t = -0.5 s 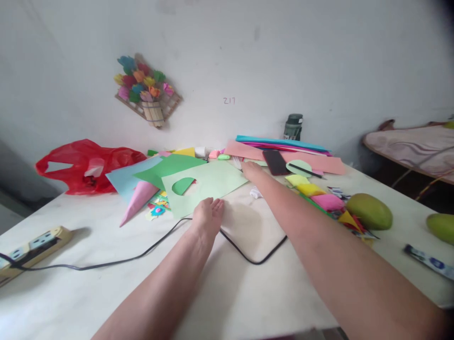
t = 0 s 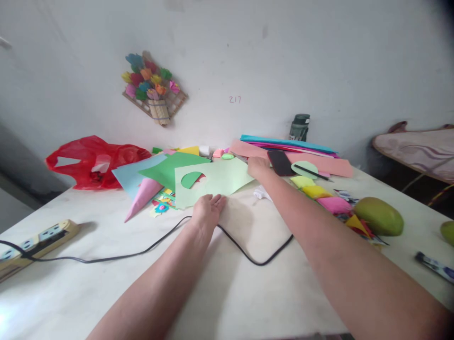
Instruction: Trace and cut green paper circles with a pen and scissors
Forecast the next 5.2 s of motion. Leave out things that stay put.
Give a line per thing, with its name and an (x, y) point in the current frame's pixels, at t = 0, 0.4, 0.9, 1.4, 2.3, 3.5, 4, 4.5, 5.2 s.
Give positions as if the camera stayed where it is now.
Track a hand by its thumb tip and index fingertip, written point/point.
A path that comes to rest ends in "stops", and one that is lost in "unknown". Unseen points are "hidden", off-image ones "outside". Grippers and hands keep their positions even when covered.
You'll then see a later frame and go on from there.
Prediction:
light green paper sheet: (211, 180) (209, 181) (203, 181) (197, 173) (189, 181) (193, 180) stops
black-handled scissors: hidden hidden (239, 161) (250, 157) (224, 196) (223, 193) stops
left hand: (214, 197)/(211, 192) (219, 195)/(217, 191) (220, 184)/(229, 191) (204, 173)/(200, 167) (199, 177)/(199, 172) (204, 176)/(205, 176) (203, 176)/(201, 175) (204, 176)/(202, 174) (206, 176)/(206, 175)

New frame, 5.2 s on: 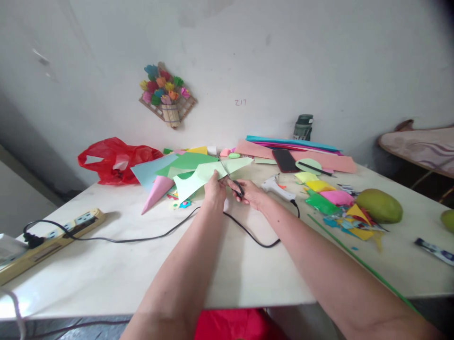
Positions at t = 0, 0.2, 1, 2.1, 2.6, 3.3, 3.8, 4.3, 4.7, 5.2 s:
left hand: (216, 171)/(216, 170) (217, 171)/(219, 170) (220, 172)/(222, 173) (222, 172)/(226, 175) (223, 172)/(228, 180) (226, 172)/(229, 181) (225, 173)/(228, 180) (219, 174)/(227, 177) stops

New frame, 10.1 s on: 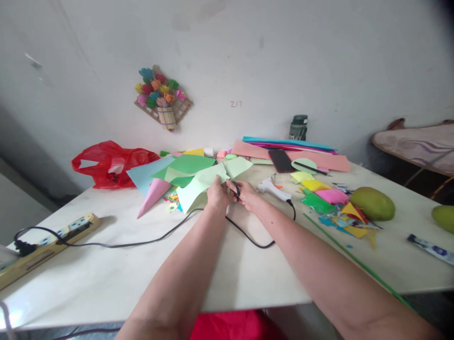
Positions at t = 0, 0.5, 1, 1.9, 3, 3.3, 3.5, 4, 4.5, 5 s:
left hand: (218, 177)/(221, 179) (216, 177)/(216, 176) (218, 177)/(217, 176) (214, 176)/(212, 175) (216, 176)/(214, 175) (216, 176)/(215, 176) (217, 176)/(216, 176) (217, 176)/(216, 175) (216, 176)/(215, 174) (214, 176)/(212, 175)

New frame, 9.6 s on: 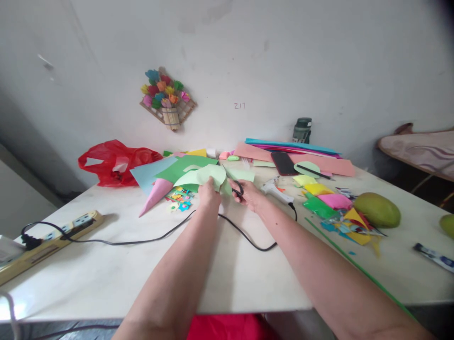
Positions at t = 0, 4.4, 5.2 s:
black-handled scissors: (235, 186) (227, 180) (232, 182)
right hand: (227, 179)/(233, 188) (228, 176)/(221, 176) (232, 174)/(225, 181)

